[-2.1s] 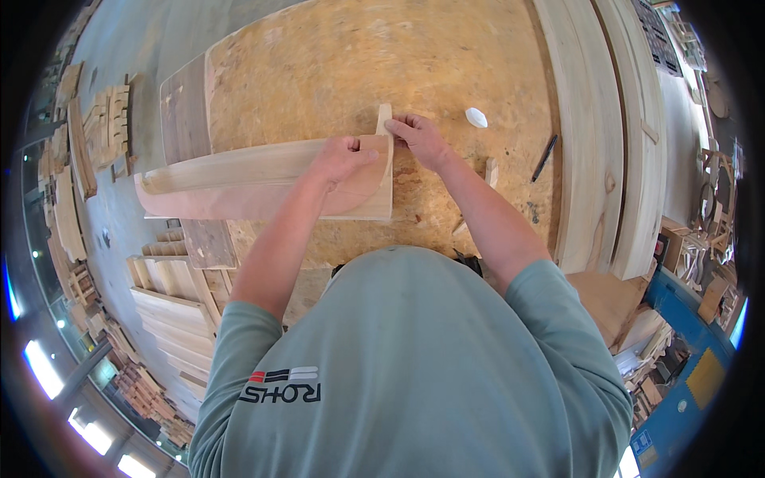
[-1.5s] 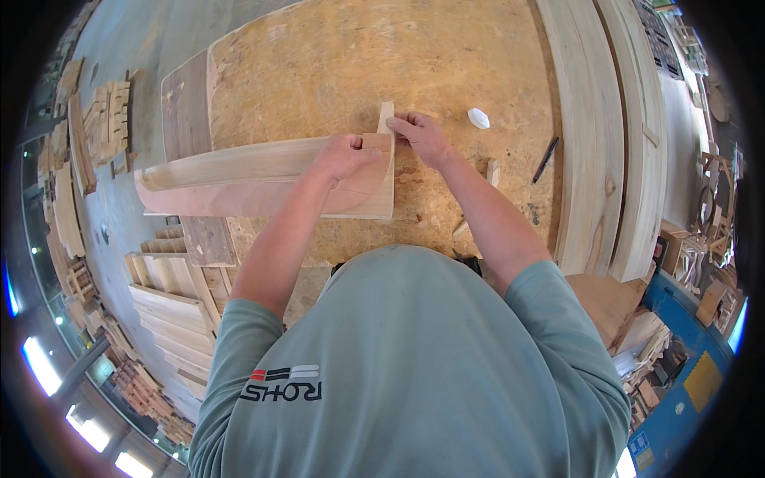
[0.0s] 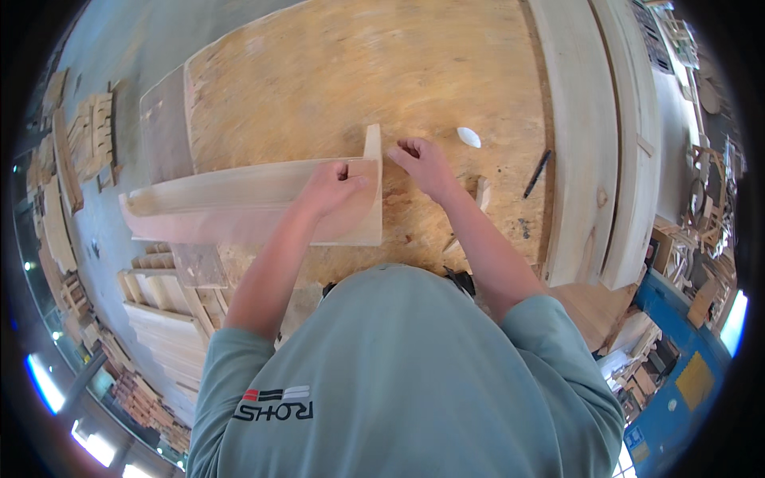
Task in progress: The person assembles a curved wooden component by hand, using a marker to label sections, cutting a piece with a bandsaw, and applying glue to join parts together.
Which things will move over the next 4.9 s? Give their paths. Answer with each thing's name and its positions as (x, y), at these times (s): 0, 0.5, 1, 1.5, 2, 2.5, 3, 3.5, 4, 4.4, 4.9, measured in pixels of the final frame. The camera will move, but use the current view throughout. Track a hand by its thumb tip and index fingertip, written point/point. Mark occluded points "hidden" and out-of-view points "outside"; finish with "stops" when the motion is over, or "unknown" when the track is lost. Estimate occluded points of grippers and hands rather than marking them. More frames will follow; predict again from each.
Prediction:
small curved wooden block: (373, 146) (373, 146) (373, 146) (373, 146) (373, 146) (373, 146) (373, 146) (371, 149) (436, 156) (446, 234) (518, 366)
black marker pen: (537, 173) (540, 166) (548, 171) (527, 162) (382, 154) (402, 161) (509, 163) stops
left hand: (364, 182)/(356, 180) (365, 183)/(354, 182) (365, 182)/(354, 186) (369, 186)/(360, 185) (371, 189)/(354, 196) (372, 189)/(354, 196) (371, 186)/(358, 186) (371, 189)/(359, 188) (357, 181)/(339, 167) (424, 253)/(410, 220) (494, 351)/(513, 342)
right hand: (391, 150)/(396, 149) (530, 172)/(539, 171) (544, 177)/(554, 173) (525, 157)/(523, 159) (384, 161)/(382, 153) (397, 166)/(395, 158) (512, 166)/(509, 150) (378, 138)/(385, 136) (446, 113)/(445, 113) (482, 195)/(472, 191) (537, 363)/(540, 346)

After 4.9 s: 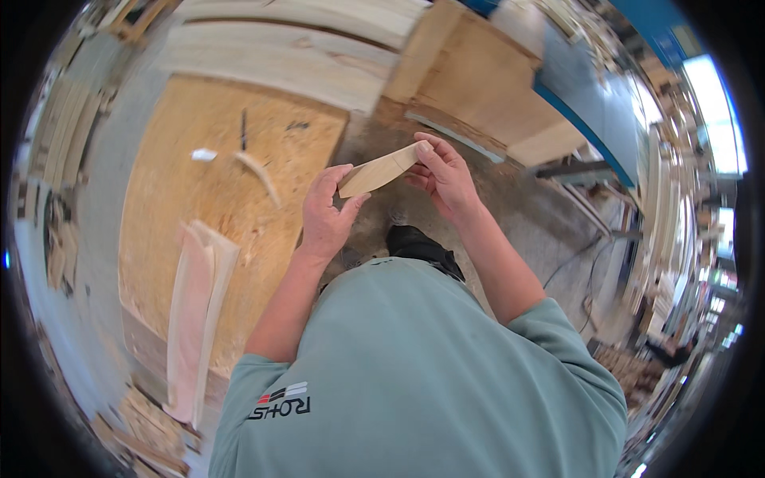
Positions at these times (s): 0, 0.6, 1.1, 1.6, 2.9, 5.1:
small curved wooden block: (380, 171) (561, 189) (598, 112) (595, 86) (595, 78) (604, 94)
left hand: (362, 197)/(349, 170) (538, 189)/(541, 171) (581, 104)/(586, 94) (578, 82)/(580, 72) (579, 74)/(581, 65) (588, 106)/(588, 94)
right hand: (423, 146)/(415, 137) (559, 205)/(562, 195) (597, 128)/(600, 125) (595, 101)/(596, 99) (595, 95)/(596, 93) (595, 106)/(598, 101)

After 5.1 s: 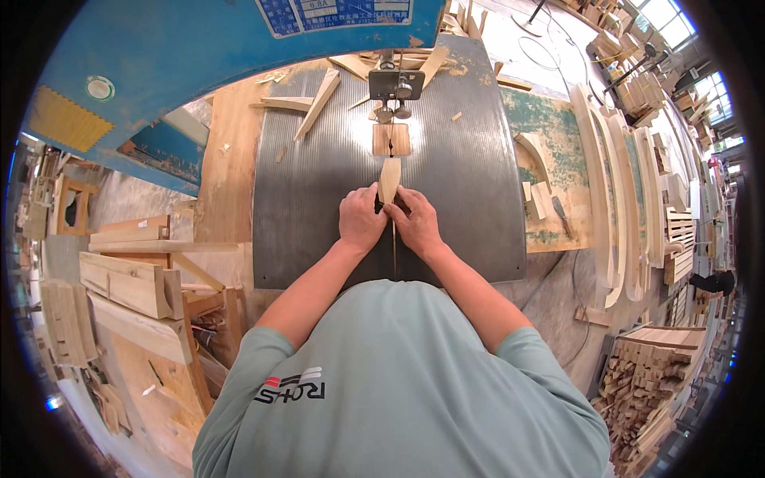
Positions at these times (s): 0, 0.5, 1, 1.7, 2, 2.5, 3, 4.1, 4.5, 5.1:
small curved wooden block: (390, 180) (390, 162) (392, 157) (392, 152) (392, 146) (392, 145) (393, 145) (390, 142) (390, 137) (423, 154)
left hand: (385, 205)/(377, 186) (386, 183)/(379, 171) (389, 178)/(381, 169) (392, 172)/(380, 157) (388, 171)/(380, 156) (375, 133)/(380, 130) (382, 130)/(381, 131) (383, 129)/(381, 121) (382, 122)/(381, 119) (342, 120)/(341, 114)
right hand: (388, 207)/(396, 187) (390, 182)/(395, 172) (393, 175)/(397, 169) (396, 165)/(401, 163) (396, 162)/(399, 154) (394, 166)/(400, 151) (398, 160)/(402, 147) (397, 134)/(395, 137) (394, 129)/(390, 127) (397, 107)/(400, 105)

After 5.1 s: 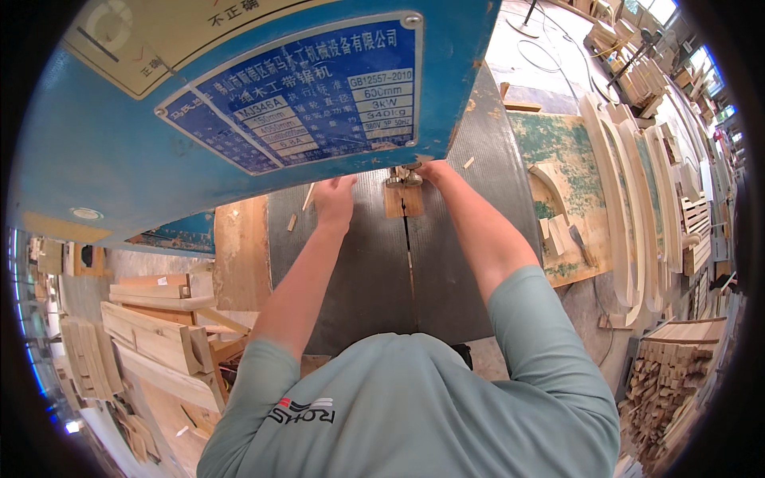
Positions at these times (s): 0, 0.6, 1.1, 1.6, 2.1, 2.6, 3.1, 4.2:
small curved wooden block: (432, 202) (471, 222) (345, 388) outside (211, 453) stops
left hand: (343, 176)/(342, 168) (395, 322)/(389, 309) (356, 404)/(339, 392) outside outside (228, 477)/outside (229, 474)/(214, 466) (228, 474)/(214, 467)
right hand: (400, 148)/(402, 145) (474, 216)/(471, 217) (346, 380)/(349, 378) (276, 476)/(278, 472) (207, 454)/(204, 448) (207, 455)/(205, 448) (209, 456)/(208, 450) (217, 459)/(209, 453)

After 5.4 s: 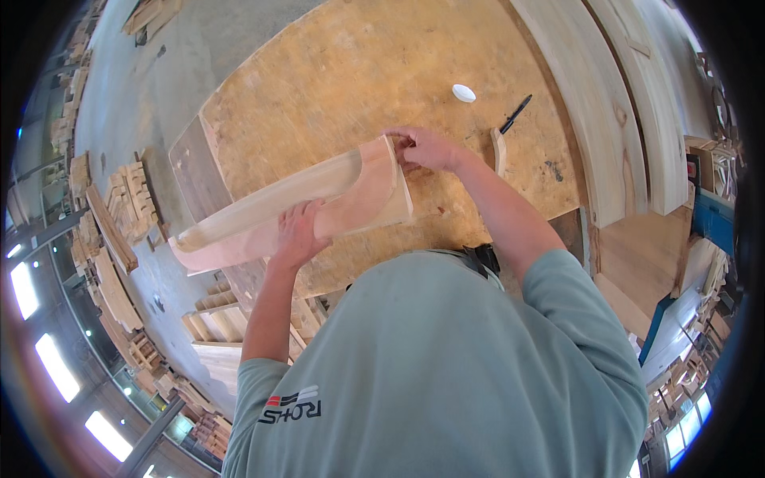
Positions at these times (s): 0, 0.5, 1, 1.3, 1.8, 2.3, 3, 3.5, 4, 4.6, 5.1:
long curved pinkish plywood panel: (290, 231) (285, 232) (285, 228) (285, 230) (285, 233) (286, 230) (280, 234) (280, 233) (283, 237) (277, 239) (293, 226)
left hand: (328, 241)/(321, 200) (326, 241)/(320, 200) (324, 241)/(319, 202) (324, 241)/(318, 202) (325, 242)/(319, 202) (374, 172)/(370, 159) (377, 168)/(379, 156) (377, 167)/(382, 155) (381, 172)/(384, 158) (385, 170)/(382, 160) (264, 254)/(253, 227)
right hand: (397, 158)/(385, 136) (396, 187)/(375, 127) (395, 177)/(374, 134) (394, 177)/(373, 137) (393, 171)/(369, 138) (366, 129)/(364, 139) (386, 144)/(374, 138) (388, 140)/(377, 135) (394, 161)/(378, 139) (396, 198)/(379, 137) (395, 190)/(384, 138)

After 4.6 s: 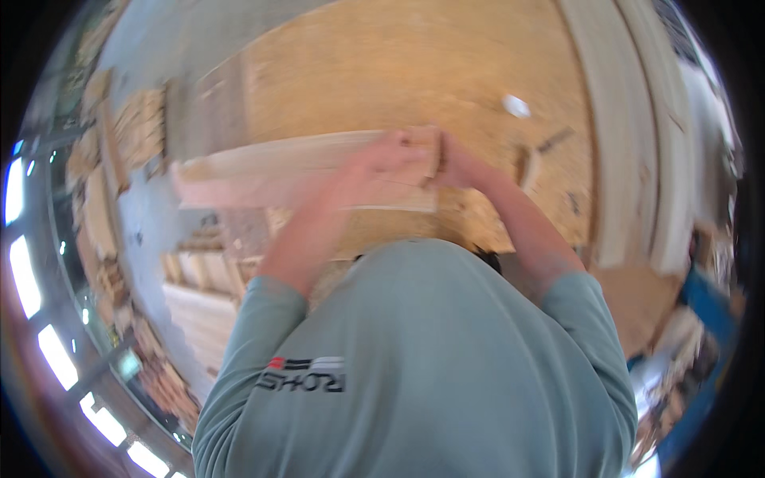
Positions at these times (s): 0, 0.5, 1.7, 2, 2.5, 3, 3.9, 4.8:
long curved pinkish plywood panel: (293, 189) (301, 186) (307, 190) (307, 190) (306, 188) (302, 188) (307, 188) (313, 181)
left hand: (426, 154)/(423, 145) (271, 201)/(268, 170) (247, 205)/(250, 172) (248, 204)/(251, 171) (247, 203)/(250, 171) (244, 203)/(247, 168) (290, 209)/(295, 167) (304, 202)/(307, 171)
right hand: (426, 184)/(427, 123) (428, 177)/(432, 125) (429, 184)/(428, 130) (428, 189)/(430, 133) (432, 191)/(436, 138) (429, 188)/(429, 134) (419, 184)/(437, 138) (425, 187)/(441, 134)

